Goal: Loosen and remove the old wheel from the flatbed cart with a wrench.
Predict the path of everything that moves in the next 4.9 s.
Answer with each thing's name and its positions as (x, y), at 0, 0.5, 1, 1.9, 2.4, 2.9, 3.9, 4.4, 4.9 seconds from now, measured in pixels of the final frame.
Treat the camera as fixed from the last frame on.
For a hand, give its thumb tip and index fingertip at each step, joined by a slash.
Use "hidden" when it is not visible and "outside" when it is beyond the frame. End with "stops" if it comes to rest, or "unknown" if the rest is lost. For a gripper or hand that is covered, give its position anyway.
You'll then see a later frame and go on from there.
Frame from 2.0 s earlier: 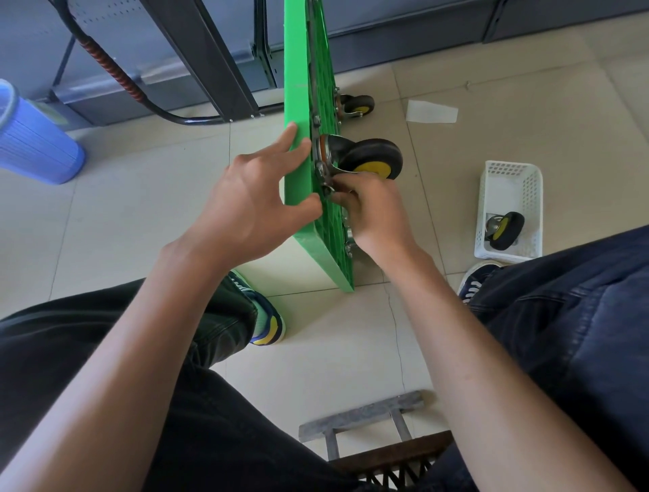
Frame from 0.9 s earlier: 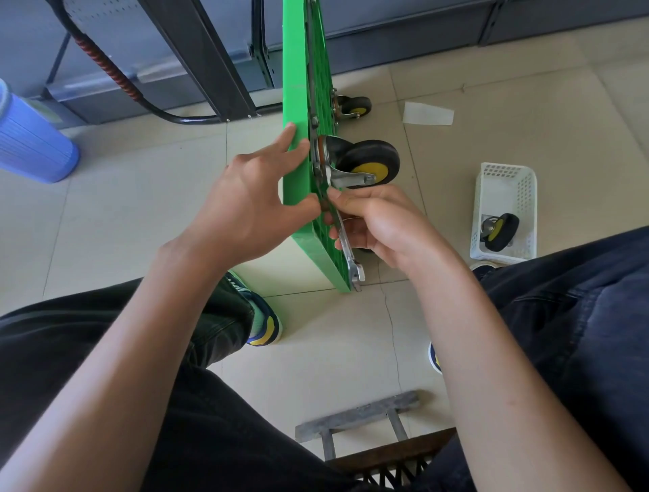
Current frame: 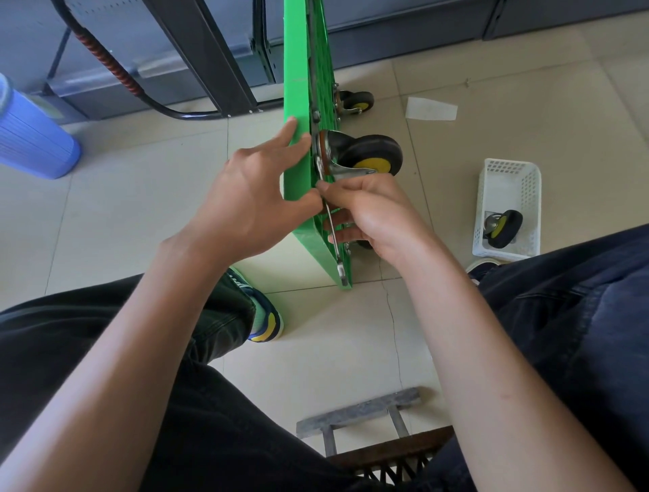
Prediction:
silver open-end wrench: (332, 223) (338, 213) (351, 203) (342, 224) (331, 215) (335, 196) (340, 228) (335, 206) (337, 213)
right hand: (320, 188)/(316, 200) (332, 194)/(321, 192) (348, 203)/(341, 205) (325, 188)/(320, 200) (314, 182)/(316, 192) (317, 170)/(319, 186) (329, 197)/(320, 202) (320, 173)/(319, 190) (328, 190)/(320, 194)

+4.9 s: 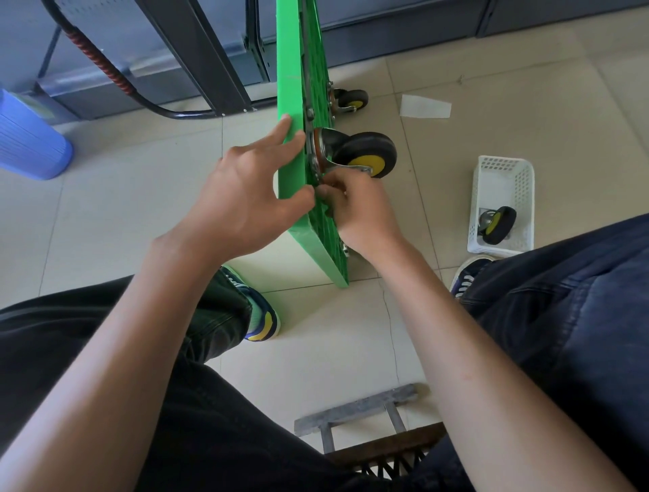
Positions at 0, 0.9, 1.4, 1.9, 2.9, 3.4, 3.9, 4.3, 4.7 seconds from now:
silver open-end wrench: (333, 211) (337, 223) (333, 217) (335, 223) (335, 226) (330, 217) (333, 208) (333, 204) (345, 210)
right hand: (323, 187)/(315, 192) (324, 183)/(318, 200) (317, 178)/(313, 195) (324, 196)/(316, 193) (323, 195)/(315, 200) (316, 185)/(311, 192) (330, 192)/(318, 188) (334, 190)/(324, 173) (339, 198)/(331, 191)

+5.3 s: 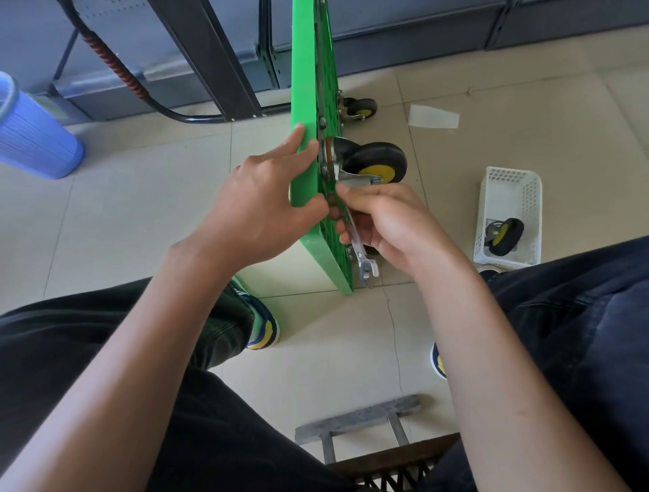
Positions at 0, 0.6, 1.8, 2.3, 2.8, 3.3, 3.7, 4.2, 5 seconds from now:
silver open-end wrench: (352, 225) (344, 231) (347, 232) (339, 227) (344, 210) (348, 210) (359, 240) (353, 233) (343, 219)
right hand: (336, 193)/(331, 207) (332, 194)/(325, 203) (335, 199)/(327, 208) (326, 191)/(323, 203) (342, 194)/(331, 191) (348, 200)/(333, 196) (349, 206)/(344, 215) (338, 193)/(332, 206) (337, 197)/(324, 197)

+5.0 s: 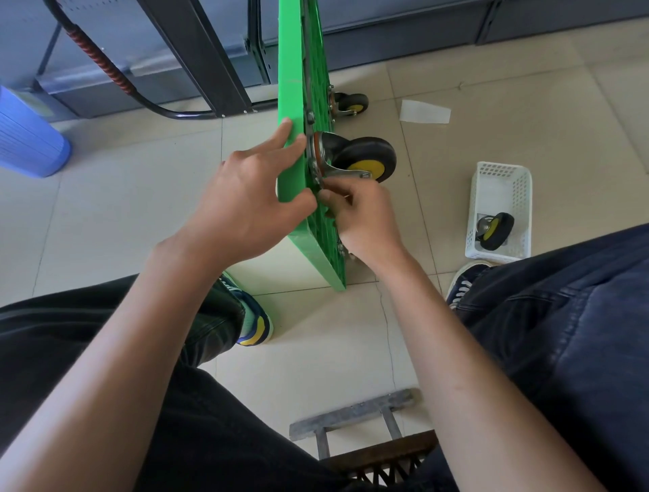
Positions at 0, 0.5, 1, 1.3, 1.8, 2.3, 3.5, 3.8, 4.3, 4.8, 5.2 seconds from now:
silver open-end wrench: (333, 215) (339, 212) (338, 232) (334, 229) (333, 230) (334, 212) (331, 228) (325, 230) (333, 215) (341, 212) (340, 233)
right hand: (326, 193)/(313, 193) (338, 200)/(325, 195) (326, 195)/(320, 208) (319, 192)/(314, 207) (319, 193)/(319, 206) (331, 191)/(320, 188) (319, 186)/(314, 201) (314, 187)/(310, 200) (327, 194)/(317, 190) (335, 196)/(322, 191) (329, 191)/(320, 204)

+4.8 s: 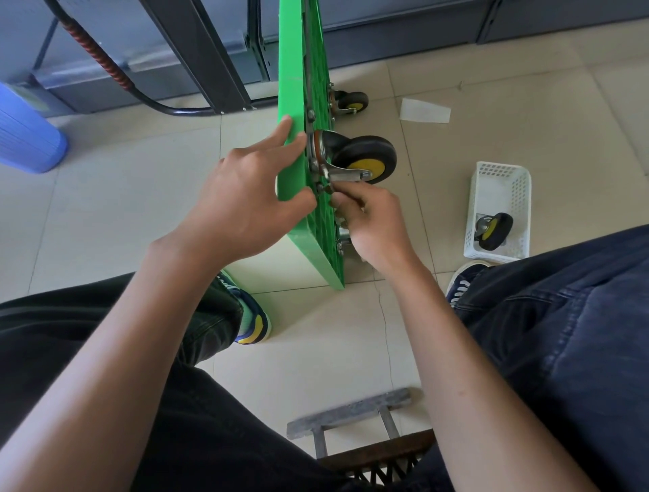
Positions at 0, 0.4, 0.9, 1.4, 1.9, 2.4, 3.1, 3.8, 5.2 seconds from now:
silver open-end wrench: (341, 211) (339, 232) (328, 227) (334, 214) (337, 232) (326, 228) (342, 215) (334, 242) (334, 238)
right hand: (335, 195)/(322, 189) (329, 190)/(320, 203) (315, 186)/(310, 202) (332, 197)/(319, 195) (329, 190)/(321, 202) (314, 183)/(312, 202) (334, 205)/(326, 204) (321, 206)/(320, 223) (324, 224)/(319, 229)

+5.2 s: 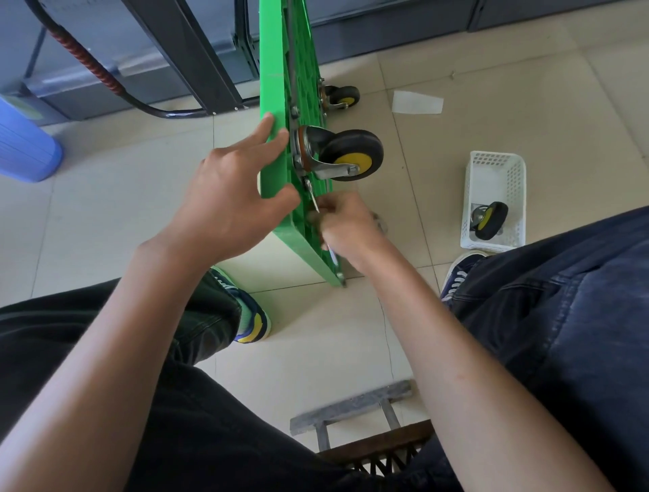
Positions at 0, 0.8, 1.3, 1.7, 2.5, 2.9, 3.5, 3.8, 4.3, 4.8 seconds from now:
silver open-end wrench: (326, 233) (346, 241) (344, 240) (331, 236) (324, 234) (327, 229) (335, 223) (332, 244) (325, 235) (325, 239)
right hand: (315, 220)/(310, 226) (329, 224)/(317, 219) (329, 218)/(324, 219) (320, 211)/(314, 215) (313, 208)/(307, 211) (316, 208)/(309, 201) (329, 217)/(319, 210) (321, 215)/(317, 224) (313, 206)/(312, 215) (313, 208)/(314, 218)

